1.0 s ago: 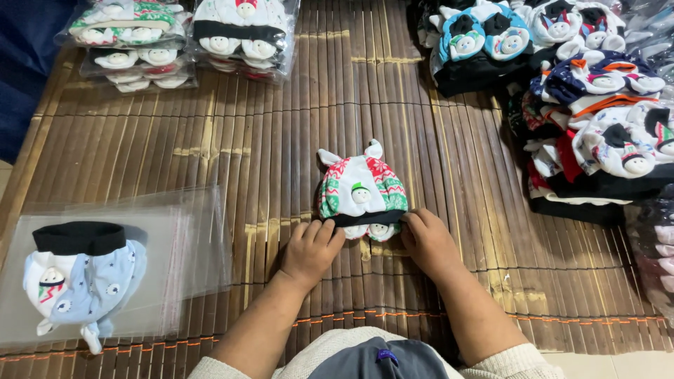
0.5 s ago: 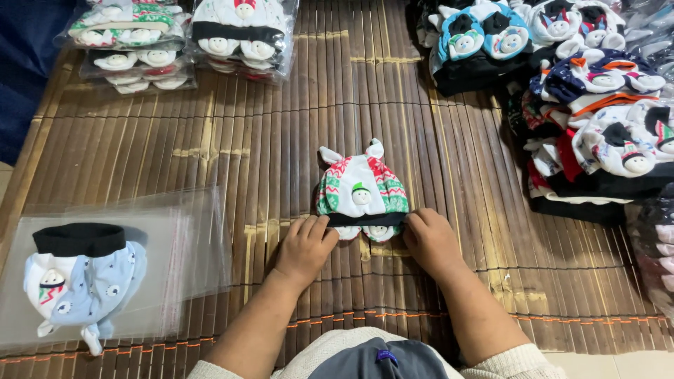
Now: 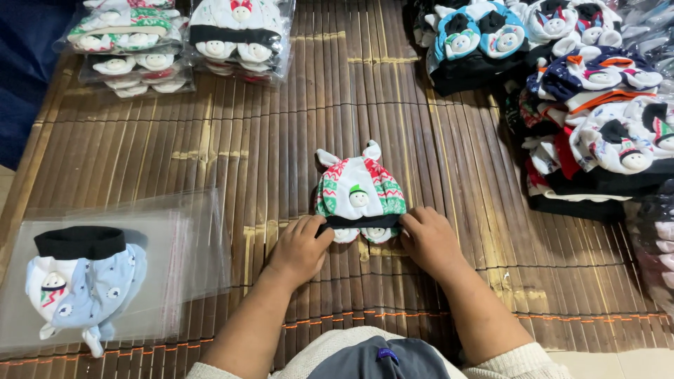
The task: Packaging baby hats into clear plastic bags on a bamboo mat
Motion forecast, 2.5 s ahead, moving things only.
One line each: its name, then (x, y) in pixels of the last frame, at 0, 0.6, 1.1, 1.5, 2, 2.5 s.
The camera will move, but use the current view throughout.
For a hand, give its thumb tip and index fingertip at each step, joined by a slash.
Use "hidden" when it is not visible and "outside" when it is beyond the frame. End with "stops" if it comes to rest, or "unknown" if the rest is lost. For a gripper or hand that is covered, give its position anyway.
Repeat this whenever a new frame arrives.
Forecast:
left hand: (324, 240)/(330, 233) (352, 199)/(346, 170) (352, 206)/(344, 170) (345, 204)/(329, 171) (224, 252)/(197, 223) (197, 260)/(187, 232)
right hand: (404, 234)/(405, 224) (360, 199)/(359, 173) (358, 205)/(356, 175) (360, 205)/(363, 175) (363, 201)/(362, 176) (366, 198)/(362, 178)

